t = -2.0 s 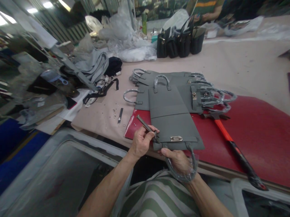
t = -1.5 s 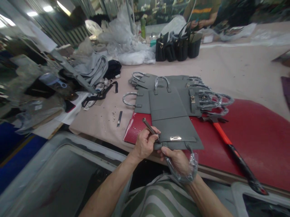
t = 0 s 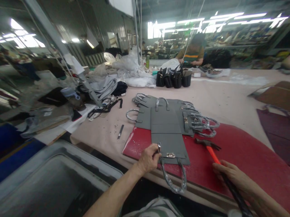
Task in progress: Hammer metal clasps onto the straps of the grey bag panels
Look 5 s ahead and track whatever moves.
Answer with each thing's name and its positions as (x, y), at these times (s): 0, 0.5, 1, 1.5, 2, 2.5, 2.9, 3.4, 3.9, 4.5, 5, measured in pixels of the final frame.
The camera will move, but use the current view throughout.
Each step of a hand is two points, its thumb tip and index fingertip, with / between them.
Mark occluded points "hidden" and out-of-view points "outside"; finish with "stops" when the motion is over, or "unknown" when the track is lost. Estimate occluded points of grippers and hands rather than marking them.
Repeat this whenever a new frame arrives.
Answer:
red and black claw hammer: (221, 168) (206, 156) (193, 162) (219, 169) (227, 180) stops
two-pronged metal punch: (159, 149) (159, 148) (159, 151) (158, 150) (149, 147) (144, 141) (166, 144) stops
left hand: (159, 154)/(161, 153) (159, 154)/(162, 152) (158, 155)/(161, 153) (158, 155)/(161, 152) (155, 152)/(156, 150) (152, 144)/(151, 144) (174, 151)/(175, 150) (171, 150)/(171, 150) stops
right hand: (213, 163)/(220, 168) (196, 157)/(201, 165) (192, 165)/(196, 169) (219, 169)/(218, 170) (183, 158)/(185, 157) (182, 161)/(182, 159) (177, 163)/(176, 162) (176, 162)/(174, 161) (176, 160)/(174, 159) (178, 166)/(177, 164) (177, 166)/(176, 165)

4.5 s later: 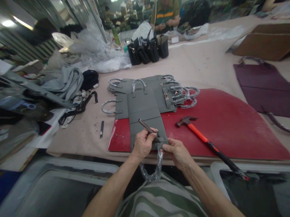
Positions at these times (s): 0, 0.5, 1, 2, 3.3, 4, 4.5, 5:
two-pronged metal punch: (147, 128) (146, 128) (150, 130) (160, 136) hidden hidden (131, 126) (91, 125)
left hand: (154, 133)/(156, 132) (153, 134)/(156, 132) (155, 136)/(157, 133) (160, 140)/(162, 139) unknown
right hand: (162, 146)/(162, 144) (161, 147)/(161, 145) (161, 146)/(160, 145) (199, 146)/(205, 150) unknown

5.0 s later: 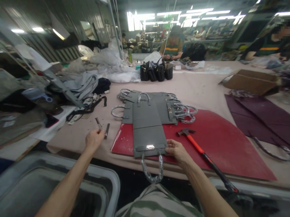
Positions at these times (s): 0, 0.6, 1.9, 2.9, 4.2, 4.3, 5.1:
two-pronged metal punch: (99, 125) (101, 131) stops
dark flat metal chisel: (107, 131) (107, 131) (107, 131) (107, 131) (119, 131) (126, 133) (140, 141)
left hand: (104, 130)/(102, 135) (101, 135)/(98, 138) (138, 151)/(141, 152) (120, 137)/(124, 137) (121, 130)/(117, 131) (127, 131)/(124, 132) (142, 143)/(143, 140)
right hand: (166, 150)/(165, 144) (164, 147)/(163, 141) (161, 147)/(158, 149) (162, 148)/(159, 146) (160, 146)/(160, 147) stops

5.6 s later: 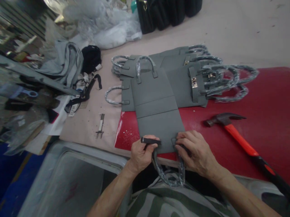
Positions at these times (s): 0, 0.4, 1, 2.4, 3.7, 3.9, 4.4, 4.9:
red and black claw hammer: (256, 158) (256, 158) (256, 158) (256, 158) (255, 172) (263, 188) (246, 187) (226, 186)
dark flat metal chisel: (150, 141) (151, 141) (153, 144) (158, 140) (164, 140) (165, 142) (167, 139) (166, 143)
left hand: (155, 143)/(157, 140) (155, 143)/(157, 141) (157, 145)/(160, 143) (161, 143)/(164, 142) (164, 144)/(167, 141) (165, 144)/(168, 142) stops
right hand: (178, 146)/(177, 146) (178, 145)/(177, 146) (178, 145)/(177, 147) (178, 146)/(178, 147) (234, 149)/(238, 151) (238, 154)/(241, 163) unknown

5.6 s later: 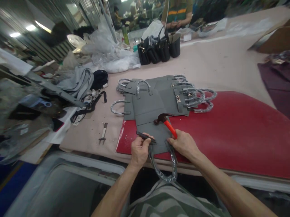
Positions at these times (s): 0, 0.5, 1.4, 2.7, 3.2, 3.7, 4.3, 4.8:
red and black claw hammer: (178, 139) (178, 139) (178, 140) (196, 145) (208, 147) (218, 149) stops
dark flat metal chisel: (146, 137) (149, 141) (152, 142) (156, 141) (158, 139) (156, 140) (122, 129) (115, 130)
left hand: (150, 139)/(151, 137) (151, 143)/(153, 141) (154, 144)/(156, 143) (156, 145)/(158, 142) (158, 145)/(159, 142) (157, 144)/(158, 141) (124, 130)/(125, 129) (111, 129)/(113, 130)
right hand: (170, 138)/(173, 138) (169, 139)/(173, 139) (169, 138)/(173, 139) (195, 151)/(198, 157) unknown

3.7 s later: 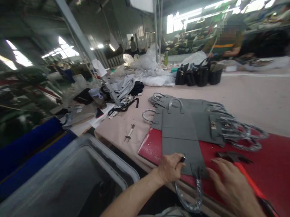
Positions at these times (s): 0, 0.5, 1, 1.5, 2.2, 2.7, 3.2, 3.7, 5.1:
red and black claw hammer: (256, 190) (256, 190) (256, 190) (256, 190) (256, 190) (256, 190) (256, 190) (256, 190) (264, 201)
dark flat metal chisel: (183, 159) (149, 135) (141, 134) stops
small metal hole punch: hidden hidden hidden hidden hidden hidden (162, 144) (178, 154) (181, 156)
left hand: (183, 163)/(185, 161) (151, 137)/(151, 136) (138, 132)/(138, 133) (131, 130)/(129, 130) unknown
right hand: (210, 167)/(209, 161) (191, 175)/(196, 163) (192, 172)/(197, 163) (191, 173)/(195, 162) (193, 178)/(196, 165) unknown

